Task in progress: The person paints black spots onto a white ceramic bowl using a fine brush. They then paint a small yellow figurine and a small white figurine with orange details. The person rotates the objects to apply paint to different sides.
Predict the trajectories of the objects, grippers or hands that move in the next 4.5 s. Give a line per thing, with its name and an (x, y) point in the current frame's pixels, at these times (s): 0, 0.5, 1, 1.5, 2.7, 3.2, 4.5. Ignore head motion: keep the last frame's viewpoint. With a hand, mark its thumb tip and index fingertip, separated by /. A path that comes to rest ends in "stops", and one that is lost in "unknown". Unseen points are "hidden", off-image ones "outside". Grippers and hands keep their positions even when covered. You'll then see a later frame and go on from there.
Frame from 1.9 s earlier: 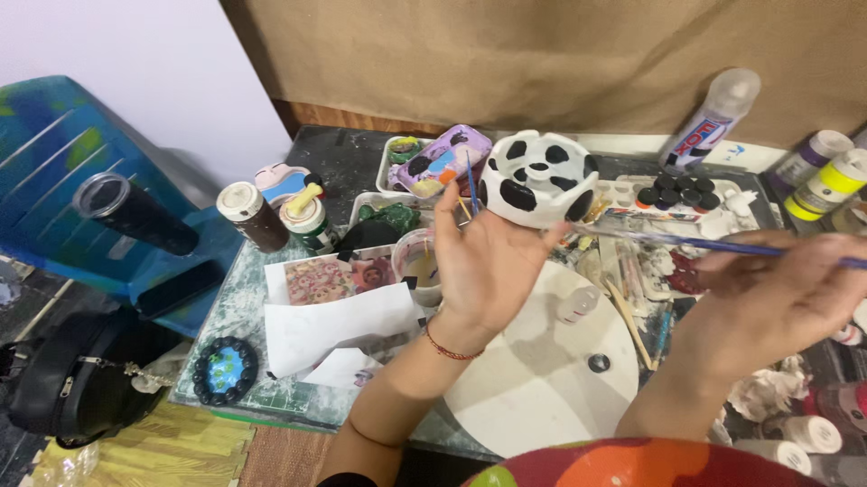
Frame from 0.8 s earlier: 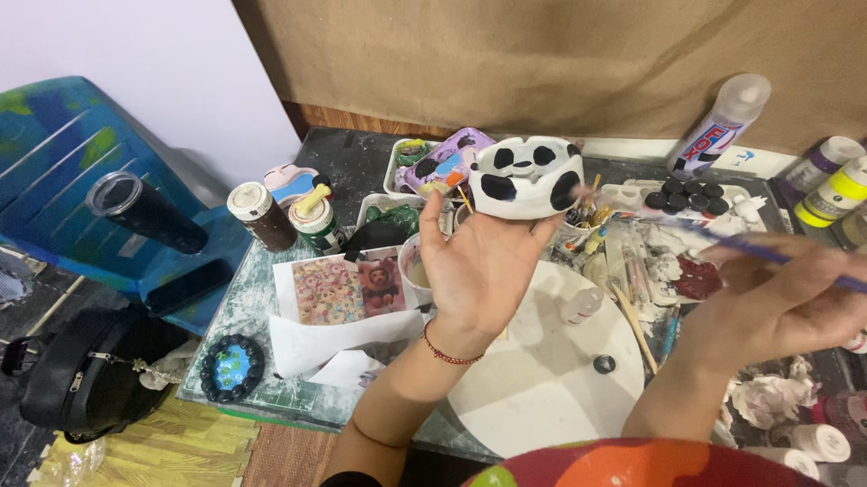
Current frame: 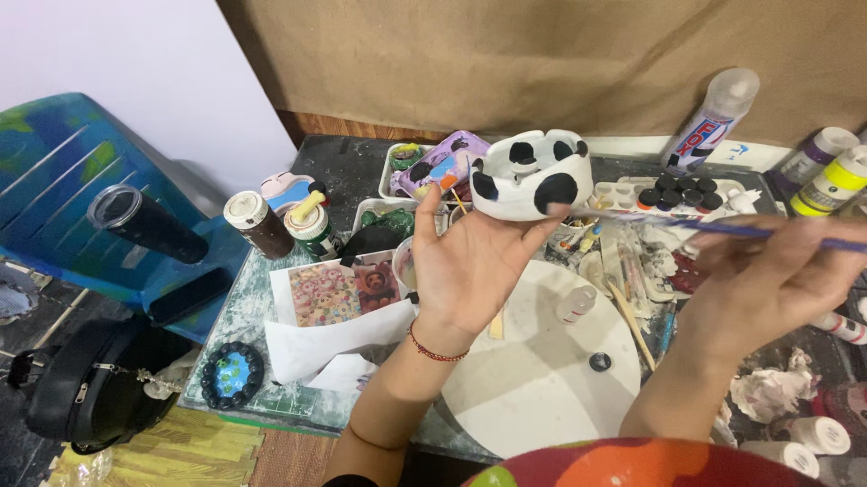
white ceramic bowl with black spots: (531, 176) (530, 175) (538, 183) (527, 185) (501, 174) (499, 179) (504, 171)
long blue-handled paintbrush: (718, 227) (708, 233) (664, 282) (731, 279) (631, 285) (672, 274) (654, 256)
left hand: (433, 180)/(519, 154) (431, 179)/(518, 155) (446, 197)/(538, 165) (439, 193)/(518, 150) (419, 204)/(481, 149) (412, 205)/(469, 151) (406, 189)/(490, 151)
right hand: (818, 239)/(767, 246) (779, 245)/(770, 244) (731, 295)/(741, 290) (828, 297)/(780, 304) (692, 303)/(725, 292) (731, 285)/(736, 283) (725, 276)/(731, 271)

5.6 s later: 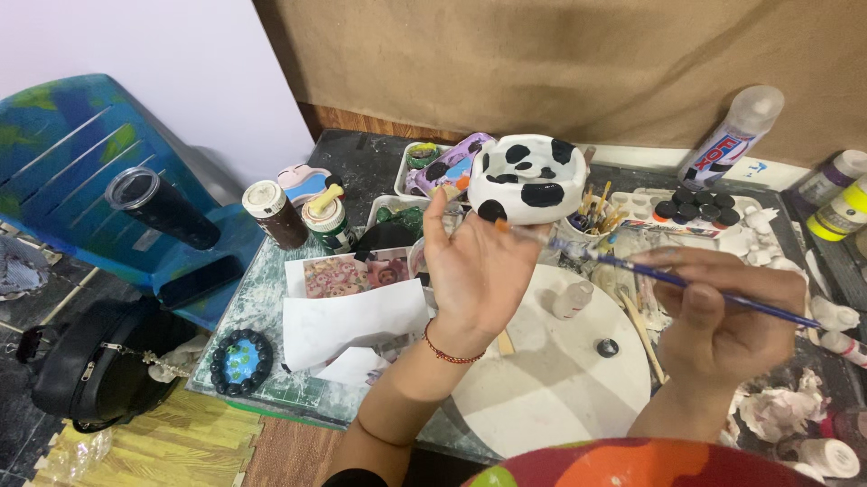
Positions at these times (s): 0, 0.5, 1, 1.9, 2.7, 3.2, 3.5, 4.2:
white ceramic bowl with black spots: (528, 179) (530, 176) (536, 179) (536, 181) (556, 201) (561, 208) (572, 200) (546, 184)
long blue-handled paintbrush: (657, 275) (683, 269) (704, 257) (774, 207) (705, 286) (734, 285) (741, 280) (693, 298)
left hand: (438, 188)/(510, 153) (440, 182)/(508, 163) (448, 172)/(513, 149) (462, 179)/(520, 147) (480, 194)/(547, 168) (476, 206)/(538, 177) (485, 202)/(562, 177) (450, 196)/(534, 158)
right hand: (706, 293)/(712, 279) (744, 289)/(740, 283) (778, 279)/(759, 269) (864, 275)/(819, 256) (841, 365)/(796, 338) outside/(818, 335) (852, 369)/(807, 332) (805, 341)/(764, 312)

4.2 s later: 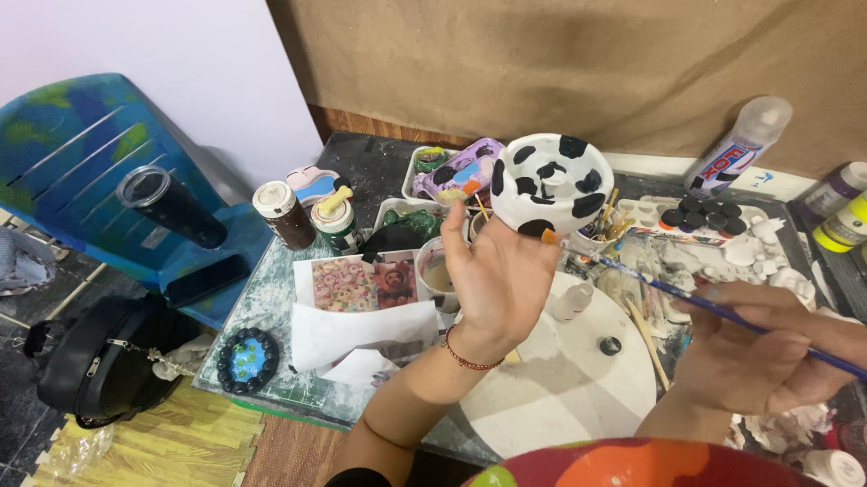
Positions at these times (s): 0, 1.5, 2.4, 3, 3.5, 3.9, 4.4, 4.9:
white ceramic bowl with black spots: (551, 185) (532, 173) (513, 172) (515, 173) (510, 168) (513, 167) stops
long blue-handled paintbrush: (698, 302) (725, 269) (711, 241) (610, 266) (620, 265) (606, 265) (604, 273) (619, 268)
left hand: (456, 197)/(540, 160) (434, 206)/(515, 157) (437, 225)/(489, 159) (443, 227)/(492, 161) (434, 230)/(486, 164) (428, 228)/(489, 160) (430, 229)/(495, 164) (428, 221)/(496, 157)
right hand: (810, 345)/(769, 316) (849, 333)/(784, 293) (799, 259)/(760, 256) (676, 288)/(659, 279) (689, 289)/(671, 282) (659, 296)/(652, 286) (659, 295)/(654, 291) (690, 296)/(687, 288)

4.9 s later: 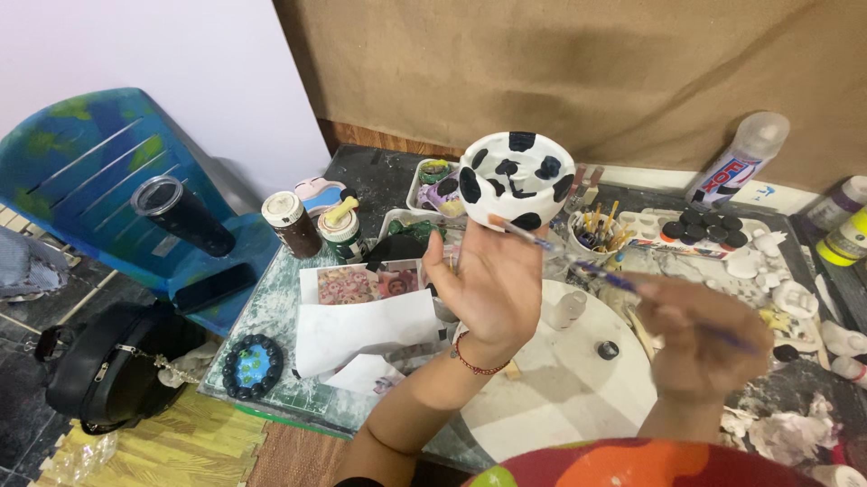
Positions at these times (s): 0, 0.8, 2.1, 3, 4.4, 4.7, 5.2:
white ceramic bowl with black spots: (516, 181) (553, 183) (578, 197) (629, 200) (545, 181) (537, 177) (527, 179)
long blue-handled paintbrush: (616, 281) (739, 285) (706, 233) (749, 248) (773, 264) (683, 277) (701, 264)
left hand: (429, 235)/(496, 173) (453, 198)/(532, 164) (462, 217)/(551, 176) (499, 219)/(596, 201) (442, 203)/(524, 170) (443, 196)/(517, 172) (439, 201)/(515, 172)
right hand: (686, 310)/(683, 302) (830, 330)/(806, 310) (724, 266)/(708, 263) (811, 283)/(783, 273) (846, 299)/(801, 301) (740, 284)/(745, 280) (750, 270)/(758, 276)

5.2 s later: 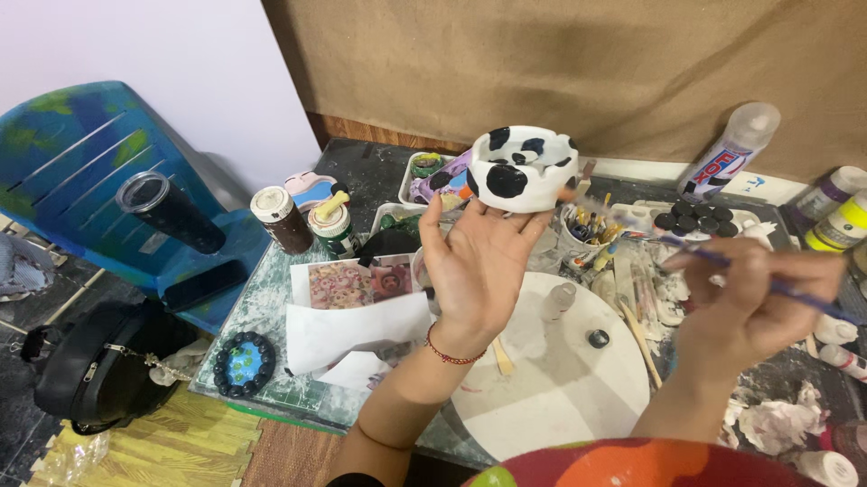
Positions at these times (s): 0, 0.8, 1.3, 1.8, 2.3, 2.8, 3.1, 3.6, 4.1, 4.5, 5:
white ceramic bowl with black spots: (523, 168) (506, 170) (505, 170) (506, 169) (507, 171) (513, 174) (505, 173) (512, 172) (522, 168) (501, 169) (478, 181)
long blue-handled paintbrush: (698, 252) (633, 258) (618, 260) (595, 277) (583, 273) (655, 265) (614, 272) (629, 253) (651, 254) (637, 251) (606, 273)
left hand: (435, 191)/(511, 161) (441, 220)/(484, 159) (442, 221)/(482, 160) (447, 219)/(485, 162) (448, 229)/(483, 165) (464, 238)/(490, 170) (471, 244)/(483, 176) (461, 238)/(486, 168) (461, 235)/(491, 166) (464, 249)/(473, 174) (488, 291)/(469, 200)
right hand: (746, 257)/(754, 264) (662, 266)/(679, 274) (635, 262)/(655, 267) (601, 288)/(629, 283) (590, 284)/(610, 279) (672, 269)/(701, 276) (637, 279)/(667, 282) (663, 265)/(690, 269) (689, 266)/(713, 267) (681, 271)/(703, 268) (642, 288)/(661, 290)

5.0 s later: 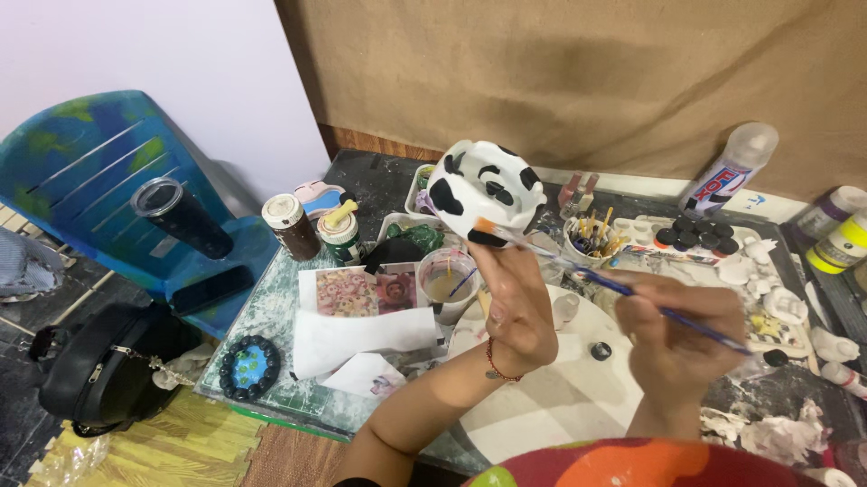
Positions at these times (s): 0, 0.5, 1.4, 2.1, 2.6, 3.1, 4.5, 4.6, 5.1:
white ceramic bowl with black spots: (486, 192) (478, 192) (478, 195) (484, 190) (490, 190) (497, 192) (572, 182) (576, 180) (594, 184)
long blue-handled paintbrush: (610, 284) (626, 280) (626, 312) (622, 289) (625, 284) (652, 290) (717, 248) (712, 255) (722, 260)
left hand: (495, 299)/(476, 211) (500, 292)/(467, 208) (506, 307)/(472, 232) (488, 293)/(473, 204) (478, 286)/(476, 207) (479, 281)/(477, 193) (465, 218)/(545, 176) (464, 219)/(545, 174) (472, 217)/(557, 186)
right hand: (646, 299)/(664, 302) (663, 287)/(685, 295) (638, 320)/(662, 315) (637, 301)/(657, 304) (652, 294)/(684, 291) (682, 302)/(714, 303) (745, 278)/(711, 279) (759, 274)/(717, 276) (783, 272)/(747, 279)

